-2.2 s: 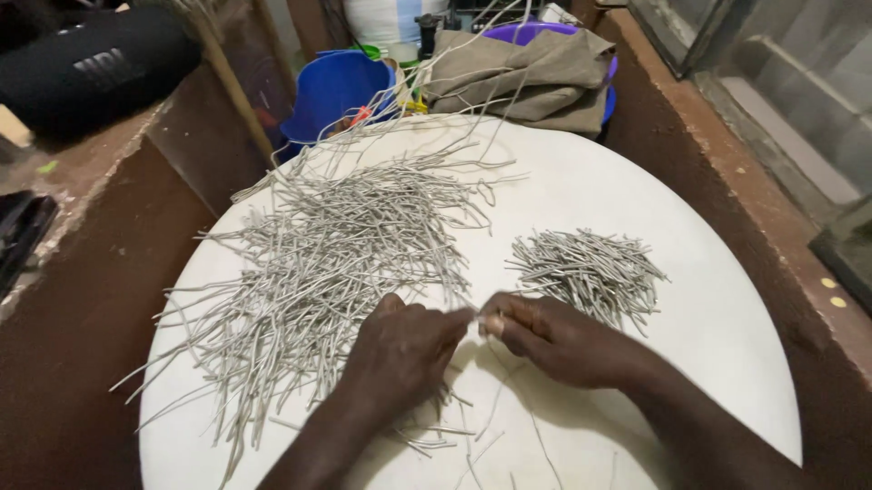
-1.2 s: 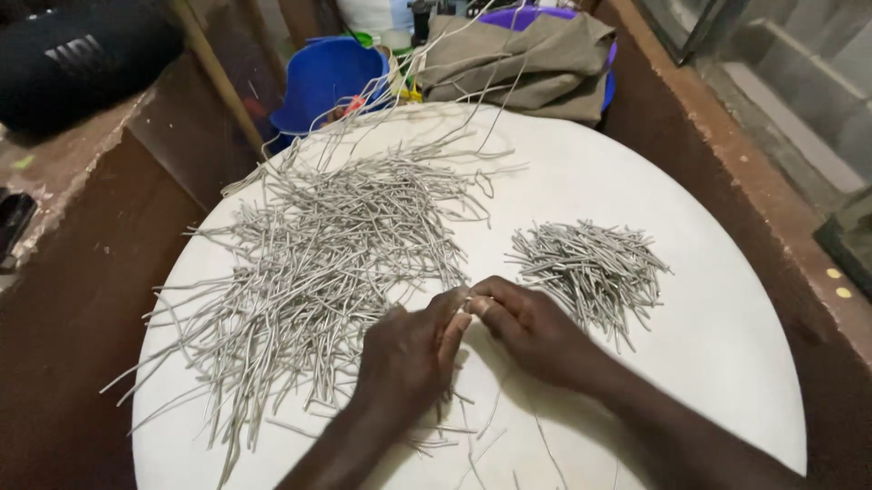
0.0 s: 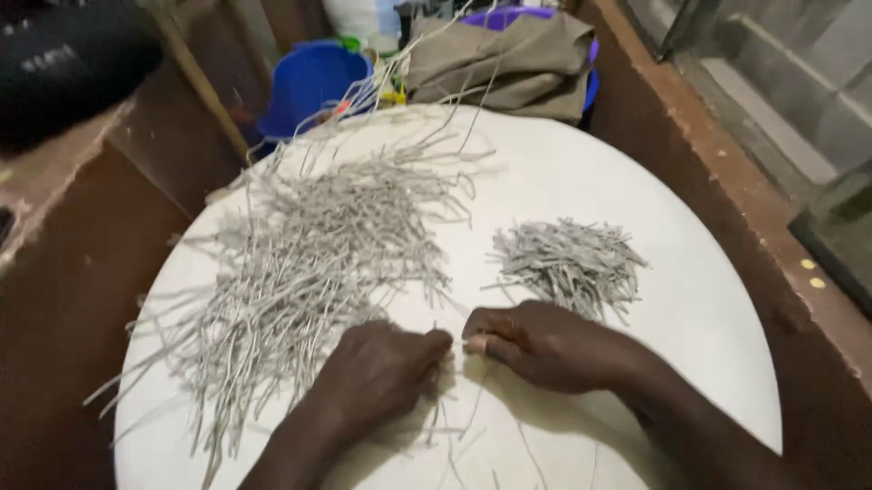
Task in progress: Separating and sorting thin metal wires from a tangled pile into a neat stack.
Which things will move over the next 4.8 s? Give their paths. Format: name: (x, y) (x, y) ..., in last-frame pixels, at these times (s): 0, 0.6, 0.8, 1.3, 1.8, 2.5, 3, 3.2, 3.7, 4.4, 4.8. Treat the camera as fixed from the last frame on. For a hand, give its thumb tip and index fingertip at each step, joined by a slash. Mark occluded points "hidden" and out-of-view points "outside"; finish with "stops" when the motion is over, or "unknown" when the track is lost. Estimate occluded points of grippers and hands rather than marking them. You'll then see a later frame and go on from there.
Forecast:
short grey metal wire: (458, 343) (447, 305) (440, 317) (444, 301) (459, 337) (447, 298) (458, 304) (457, 305) (460, 312) (463, 328) (584, 228)
left hand: (421, 373)/(430, 360) (441, 323)/(440, 297) (438, 351)/(453, 322) (436, 317)/(446, 289) (443, 371)/(459, 337) (441, 342)/(439, 297) (468, 342)/(456, 303) (447, 341)/(451, 315) (447, 355)/(435, 271) (465, 340)/(421, 261) (391, 315)/(392, 245)
right hand: (472, 343)/(482, 358) (456, 311)/(446, 331) (441, 328)/(460, 349) (457, 295)/(450, 318) (468, 343)/(469, 356) (456, 301)/(452, 314) (464, 283)/(459, 309) (439, 311)/(429, 322) (442, 318)/(443, 342) (454, 343)/(470, 337) (570, 231)/(587, 242)

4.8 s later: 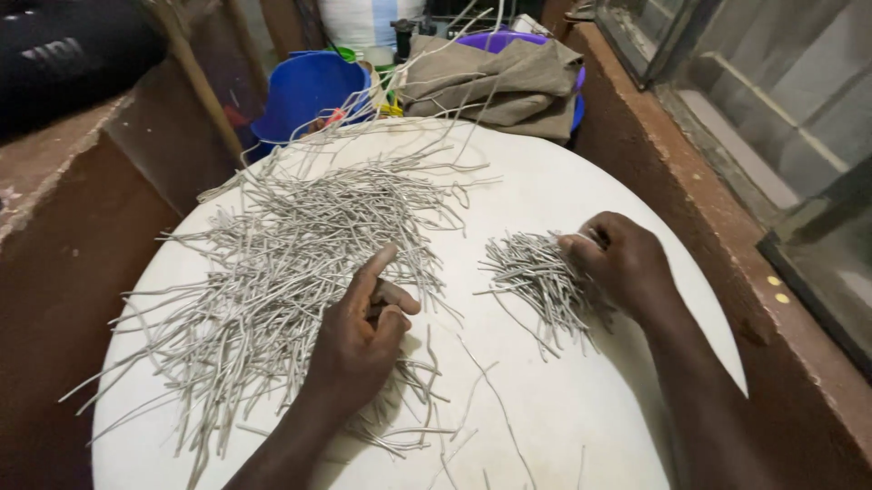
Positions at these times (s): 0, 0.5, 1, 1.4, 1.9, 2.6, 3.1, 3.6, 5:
thin grey metal wire: hidden hidden hidden hidden (384, 305) (404, 311) (425, 307) (428, 310) (439, 300)
left hand: (393, 312)/(396, 245) (325, 282)/(331, 231) (307, 289)/(312, 257) (353, 342)/(350, 333) (381, 310)/(388, 301) (425, 321)/(415, 289) (426, 320)/(407, 338) (434, 327)/(420, 342) (428, 320)/(447, 328)
right hand: (565, 241)/(580, 252) (563, 236)/(560, 228) (473, 301)/(469, 289) (445, 326)/(442, 319) (443, 328)/(438, 320) (440, 331)/(440, 332) (449, 328)/(454, 339) (454, 318)/(447, 322) (484, 300)/(465, 313)

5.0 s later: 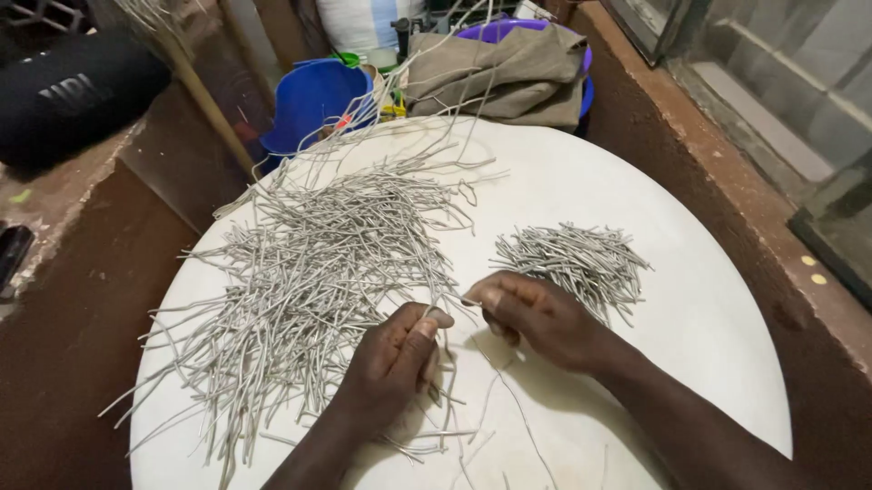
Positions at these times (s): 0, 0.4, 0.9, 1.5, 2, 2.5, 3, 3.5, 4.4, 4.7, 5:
thin grey metal wire: (443, 301) (441, 323) (429, 336) (439, 334) (427, 304) (462, 324) (477, 328) (479, 350) (448, 294) (450, 310) (438, 306)
left hand: (432, 322)/(452, 329) (430, 319)/(449, 347) (435, 343)/(455, 358) (419, 311)/(433, 332) (423, 326)/(422, 341) (464, 347)/(451, 352) (468, 347)/(459, 359) (500, 372)/(488, 377) (438, 336)/(440, 287) (429, 345)/(434, 307) (419, 324)/(406, 342)
right hand: (488, 298)/(470, 312) (484, 305)/(475, 311) (472, 317)/(480, 341) (438, 351)/(455, 392) (472, 320)/(450, 323) (488, 280)/(463, 313) (494, 269)/(470, 321) (502, 259)/(497, 330) (461, 324)/(454, 331) (483, 333)/(473, 325) (462, 330)/(455, 340)

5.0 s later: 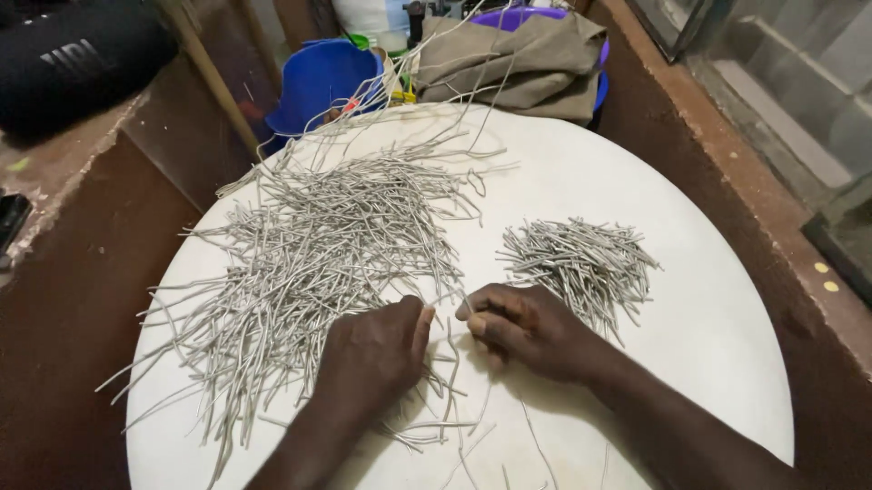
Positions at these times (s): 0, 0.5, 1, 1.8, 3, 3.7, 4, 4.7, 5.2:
thin grey metal wire: (450, 295) (458, 291) (493, 330) (456, 315) (460, 303) (453, 296) (448, 325) (588, 220) hidden
left hand: (430, 313)/(414, 330) (454, 322)/(439, 340) (491, 346)/(479, 352) (453, 333)/(440, 344) (464, 323)/(450, 337) (460, 319)/(450, 336) (412, 322)/(410, 325) (422, 300)/(432, 300) (406, 312)/(413, 297)
right hand: (474, 321)/(465, 330) (479, 281)/(483, 313) (517, 259)/(485, 305) (469, 296)/(452, 309) (470, 286)/(462, 304) (467, 284)/(454, 297) (476, 344)/(480, 348) (589, 212)/(577, 220) (590, 226)/(592, 206)

